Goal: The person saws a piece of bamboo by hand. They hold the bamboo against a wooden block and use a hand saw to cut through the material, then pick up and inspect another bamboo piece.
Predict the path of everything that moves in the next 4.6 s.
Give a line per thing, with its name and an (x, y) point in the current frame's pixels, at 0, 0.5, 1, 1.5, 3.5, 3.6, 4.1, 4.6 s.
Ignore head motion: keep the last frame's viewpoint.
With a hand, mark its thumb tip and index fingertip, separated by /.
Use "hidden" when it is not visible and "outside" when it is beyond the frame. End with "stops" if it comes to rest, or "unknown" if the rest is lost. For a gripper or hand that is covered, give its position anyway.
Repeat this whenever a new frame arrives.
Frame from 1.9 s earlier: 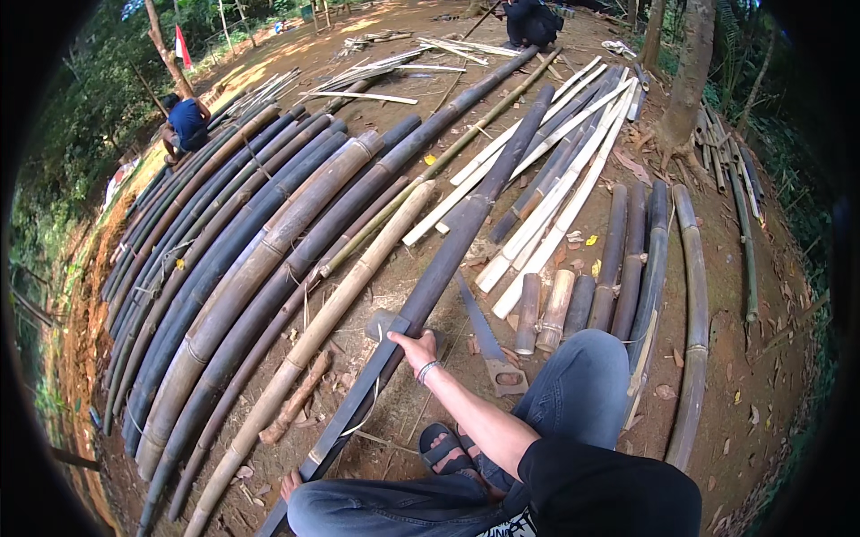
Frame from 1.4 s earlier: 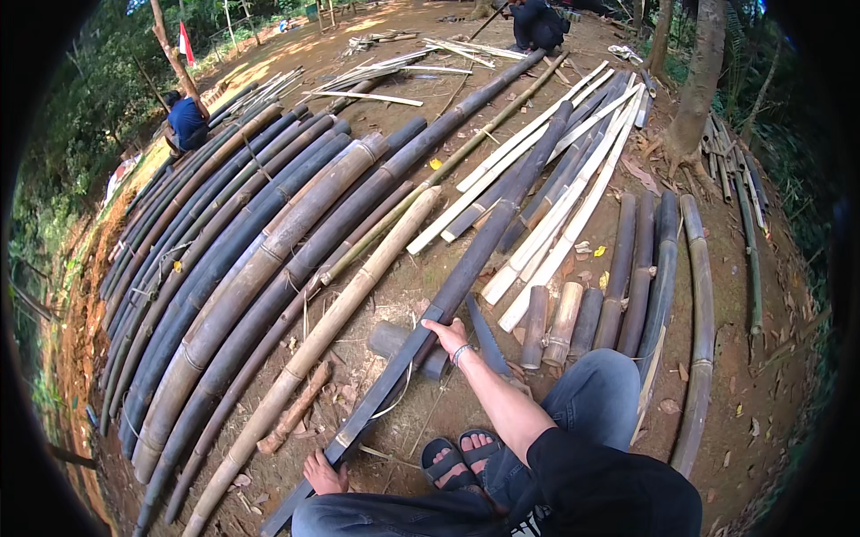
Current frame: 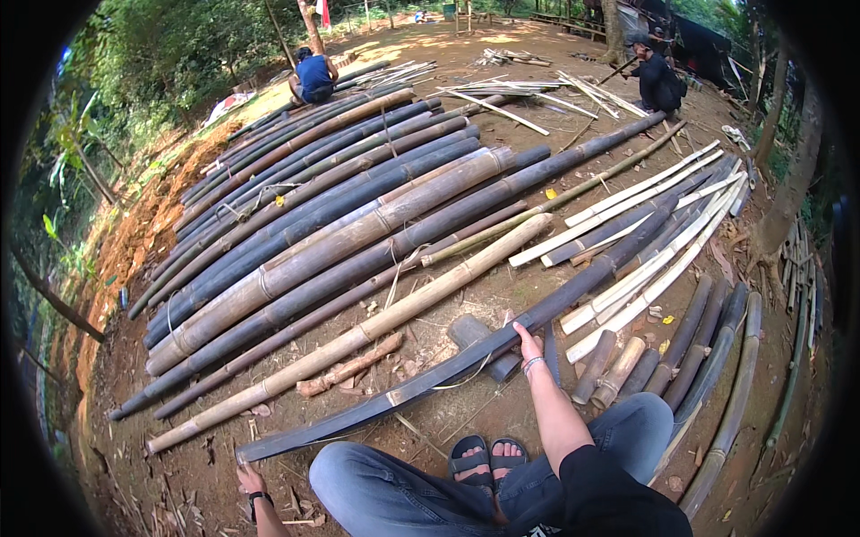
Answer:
long dark bamboo piece: (511, 334) (521, 327) (523, 325) (522, 325) (501, 342) (500, 343) (502, 340) (494, 346)
left hand: (244, 460)/(237, 464) (238, 448)/(233, 451) (239, 451)/(236, 452) (237, 443)/(232, 446) (234, 446)/(233, 453) stops

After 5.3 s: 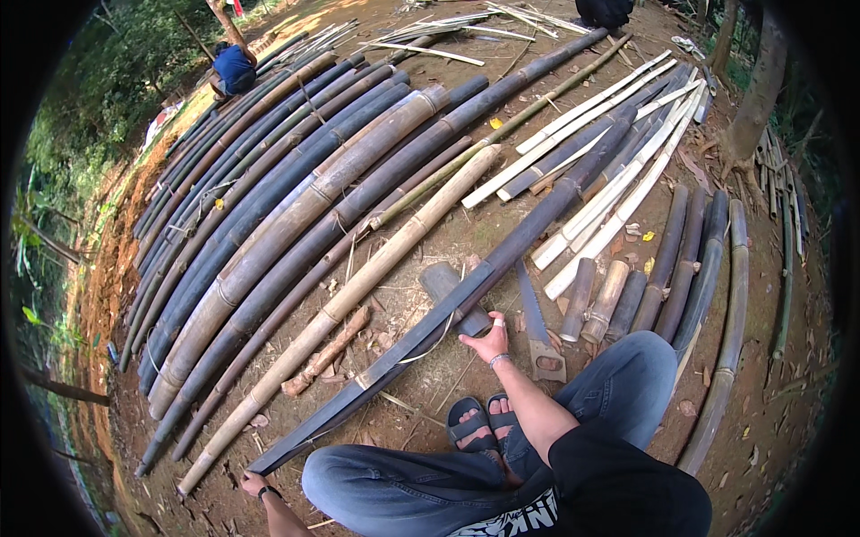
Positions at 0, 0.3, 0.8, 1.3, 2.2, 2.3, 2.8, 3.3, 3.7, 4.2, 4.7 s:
long dark bamboo piece: (465, 291) (462, 292) (470, 294) (467, 290) (479, 286) (500, 281) stops
right hand: (463, 335)/(491, 313) (465, 315)/(490, 289) (467, 347)/(480, 302) (486, 284)/(499, 290) (460, 287)/(476, 288) (480, 292)/(496, 293) (474, 287)/(492, 290) (478, 288)/(487, 288) stops

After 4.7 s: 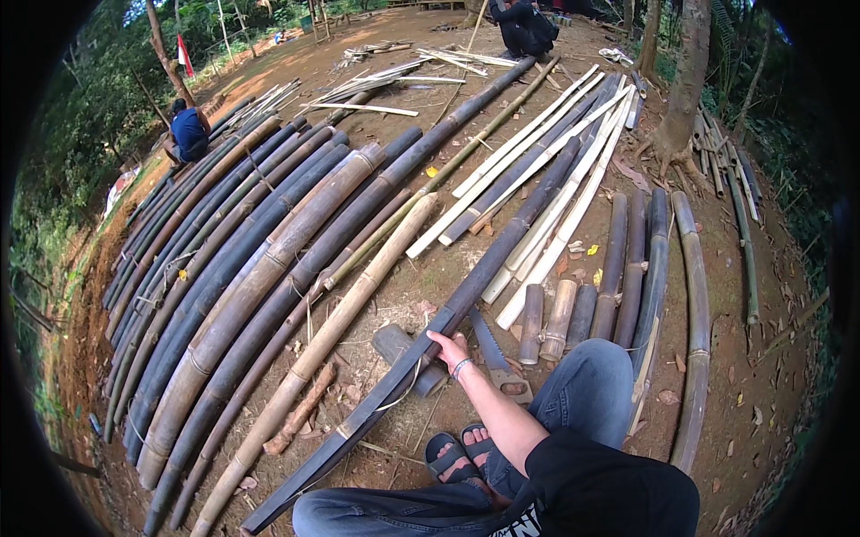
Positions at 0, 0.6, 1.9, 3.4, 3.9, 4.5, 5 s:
long dark bamboo piece: (447, 318) (435, 338) stops

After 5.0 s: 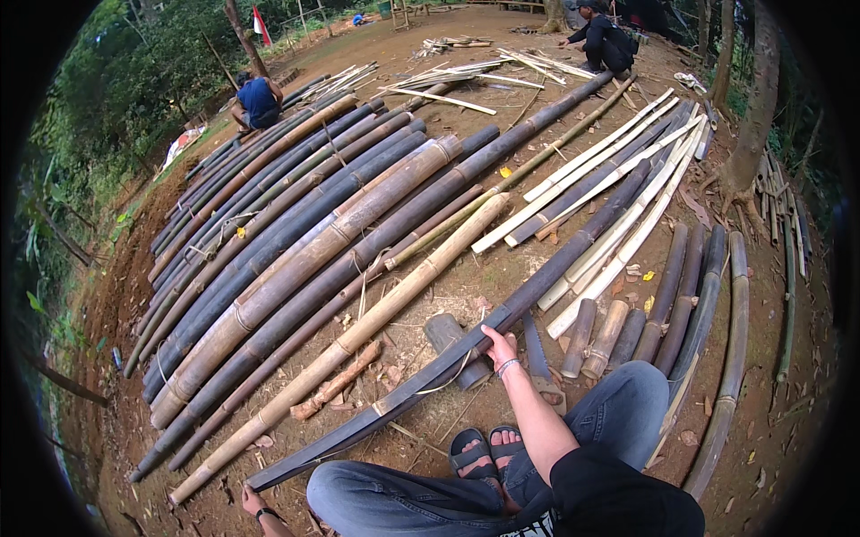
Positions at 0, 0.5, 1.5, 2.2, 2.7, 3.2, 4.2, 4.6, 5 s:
long dark bamboo piece: (485, 333) (452, 351) (467, 343) (480, 330) (483, 326) (477, 334) (474, 333) (485, 332) (481, 329)
left hand: (243, 481)/(245, 481) (226, 483)/(223, 488) (277, 473)/(272, 461) (250, 476)/(239, 483) (239, 477)/(243, 480) (275, 522)/(283, 528) (247, 501)/(236, 506) (256, 506)/(257, 511) (238, 500)/(238, 507)

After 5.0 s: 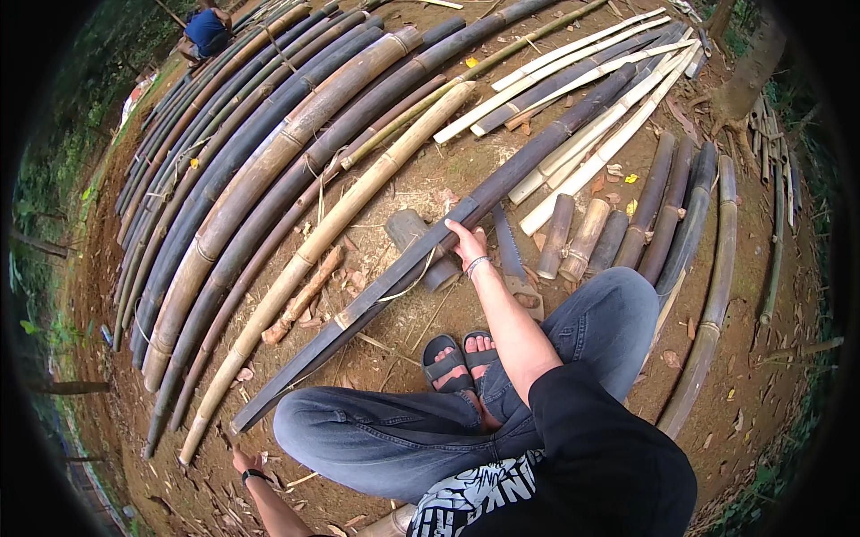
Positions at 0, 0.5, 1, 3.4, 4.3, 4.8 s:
hand saw with wooden handle: (511, 260) (511, 260) (511, 260) (511, 249) (514, 260) (633, 148)
left hand: (233, 442)/(235, 449) (231, 423)/(235, 429) (231, 421)/(234, 425) (444, 258)/(420, 235) (448, 255)/(425, 235) (447, 256)/(427, 236)
right hand: (447, 221)/(458, 222) (447, 220)/(455, 223) (447, 221)/(454, 222) (506, 280)/(523, 275) (527, 318)/(539, 297) (710, 254)/(712, 252)

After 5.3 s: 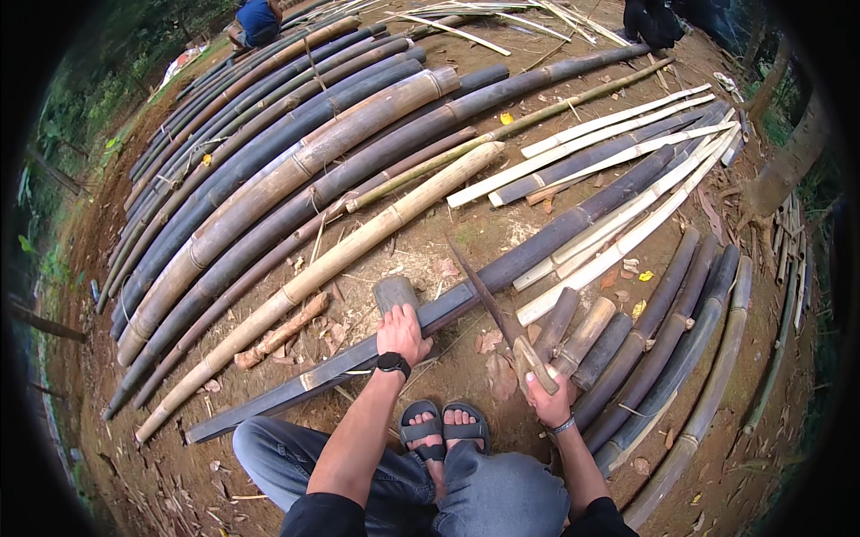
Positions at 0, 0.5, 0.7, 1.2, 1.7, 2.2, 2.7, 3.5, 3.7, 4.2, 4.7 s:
hand saw with wooden handle: (503, 320) (495, 323) (496, 316) (490, 313) (491, 314) (488, 317) (485, 306) (490, 318) (477, 290) (480, 301) (491, 322)
right hand: (529, 374)/(528, 381) (529, 381)/(531, 385) (531, 377)/(536, 383) (519, 370)/(525, 375) (520, 368)/(521, 368) (514, 369)/(518, 371) (510, 360)/(517, 368) (512, 365)/(517, 373) (500, 350)/(508, 359) (504, 356)/(512, 364) (511, 372)/(517, 380)

